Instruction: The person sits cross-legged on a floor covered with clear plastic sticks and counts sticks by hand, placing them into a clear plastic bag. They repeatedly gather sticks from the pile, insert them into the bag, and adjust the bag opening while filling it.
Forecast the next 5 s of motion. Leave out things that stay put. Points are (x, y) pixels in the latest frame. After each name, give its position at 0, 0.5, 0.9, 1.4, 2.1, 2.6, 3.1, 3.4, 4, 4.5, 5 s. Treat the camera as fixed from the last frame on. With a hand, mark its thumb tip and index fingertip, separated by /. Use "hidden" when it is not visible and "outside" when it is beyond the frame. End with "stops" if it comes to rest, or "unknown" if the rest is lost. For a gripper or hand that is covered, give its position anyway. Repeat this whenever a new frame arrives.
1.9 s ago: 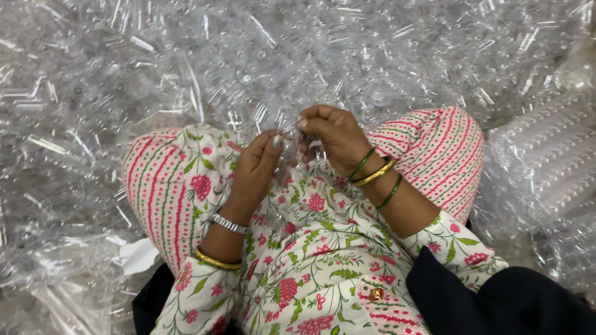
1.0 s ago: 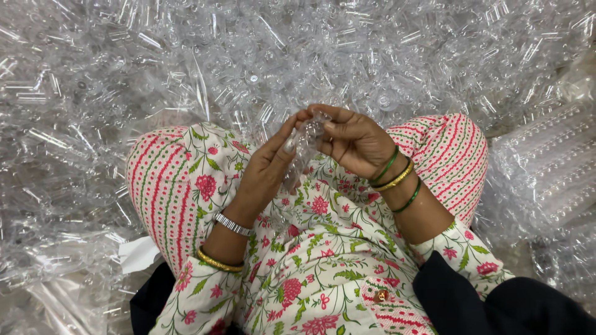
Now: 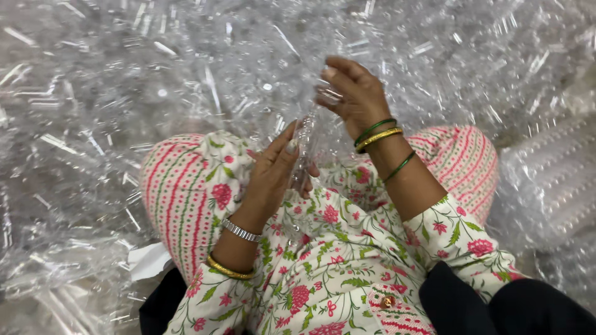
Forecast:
narrow clear plastic bag of sticks: (303, 152) (295, 149) (300, 146) (304, 155) (309, 147) (318, 153) (313, 127) (314, 128) (337, 132) (327, 132) (341, 139)
short clear plastic stick: (329, 95) (311, 119) hidden hidden hidden hidden hidden hidden hidden hidden hidden
left hand: (291, 146)/(299, 122) (289, 149)/(281, 118) (288, 148)/(285, 119) (290, 168)/(297, 144) (295, 157)/(295, 120) (305, 166)/(310, 132) (294, 162)/(293, 127) (293, 161)/(293, 128) (295, 172)/(303, 143) (294, 169)/(302, 139) (296, 173)/(304, 144)
right hand: (330, 75)/(326, 66) (313, 130)/(311, 94) (319, 132)/(323, 112) (333, 112)/(328, 109) (364, 115)/(378, 98) (376, 86)/(376, 78) (326, 126)/(329, 106) (324, 128)/(326, 112) (396, 100)/(394, 56) (378, 106)/(377, 88) (404, 111)/(389, 61)

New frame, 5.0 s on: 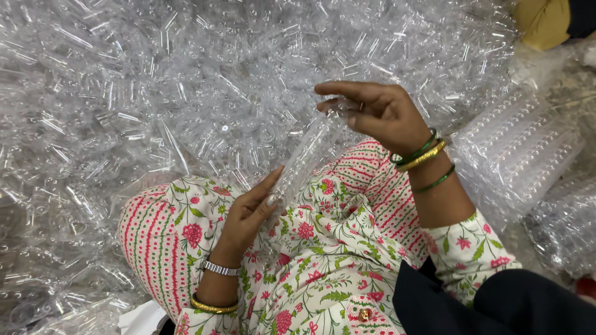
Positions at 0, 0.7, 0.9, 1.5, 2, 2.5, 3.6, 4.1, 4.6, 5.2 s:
narrow clear plastic bag of sticks: (305, 158) (281, 111) (273, 116) (270, 110) (288, 119) (298, 129) (295, 102) (338, 70) (360, 82) (473, 190)
loose clear plastic bag: hidden hidden hidden hidden hidden hidden hidden (144, 168) (236, 148) (339, 230)
left hand: (275, 199)/(277, 170) (288, 180)/(250, 131) (301, 178)/(290, 157) (293, 183)/(280, 168) (296, 190)/(280, 170) (294, 193)/(277, 167) (298, 169)/(271, 133) (64, 165)/(83, 175) (299, 168)/(294, 163) (282, 177)/(277, 166)
right hand: (352, 122)/(325, 83) (302, 188)/(297, 178) (294, 189)/(289, 180) (306, 176)/(287, 163) (315, 153)/(299, 130) (335, 131)/(333, 87) (304, 173)/(298, 133) (315, 158)/(317, 126) (339, 192)/(319, 147) (482, 240)/(428, 188)

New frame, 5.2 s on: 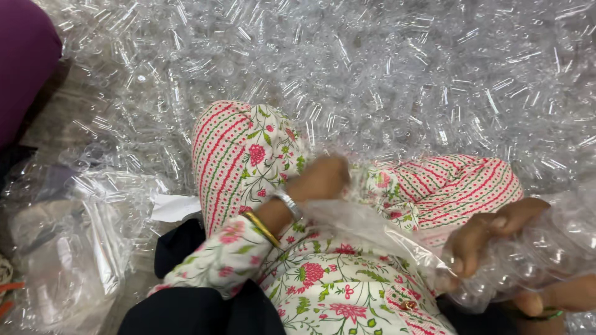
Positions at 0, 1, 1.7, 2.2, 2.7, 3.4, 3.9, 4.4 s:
narrow clear plastic bag of sticks: (545, 253) (493, 78) (441, 65) (448, 62) (394, 82) (382, 80) (433, 80) (413, 88)
loose clear plastic bag: (368, 228) (363, 132) (306, 161) (311, 138) (266, 82) (301, 72) (292, 77) (288, 68)
left hand: (333, 158)/(334, 146) (358, 163)/(348, 122) (314, 187)/(300, 173) (314, 163)/(316, 154) (332, 136)/(325, 133) (336, 161)/(331, 149) (296, 146)/(307, 143) (283, 135)/(294, 63)
right hand: (525, 307)/(493, 227) (417, 177)/(417, 124) (384, 164)/(393, 109) (383, 154)/(396, 104) (354, 186)/(356, 139) (348, 182)/(353, 133) (367, 170)/(380, 129) (367, 180)/(382, 143)

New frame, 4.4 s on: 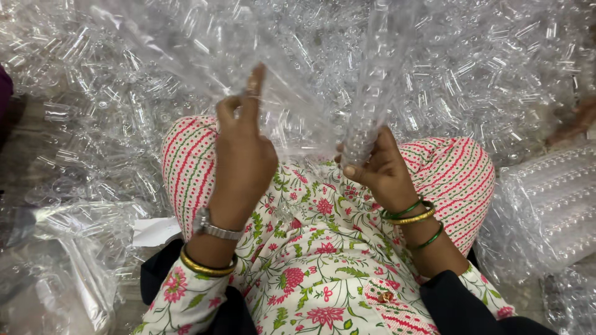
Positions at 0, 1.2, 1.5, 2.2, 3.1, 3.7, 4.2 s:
loose clear plastic bag: (251, 74) (380, 210) (370, 213) (349, 200) (351, 205) (343, 205) (340, 202)
short clear plastic stick: hidden hidden hidden (322, 125) (309, 132) hidden hidden
short clear plastic stick: hidden hidden hidden hidden (354, 120) (315, 139) (323, 130)
left hand: (258, 141)/(256, 69) (370, 247)/(371, 236) (338, 191)/(340, 191) (311, 127)/(322, 113) (297, 117)/(310, 120) (315, 147)/(313, 123) (317, 137)/(320, 115)
right hand: (346, 173)/(356, 136) (431, 278)/(397, 264) (353, 80)/(355, 59) (336, 136)/(339, 120) (365, 106)/(355, 90) (329, 134)/(326, 109) (340, 129)/(330, 120)

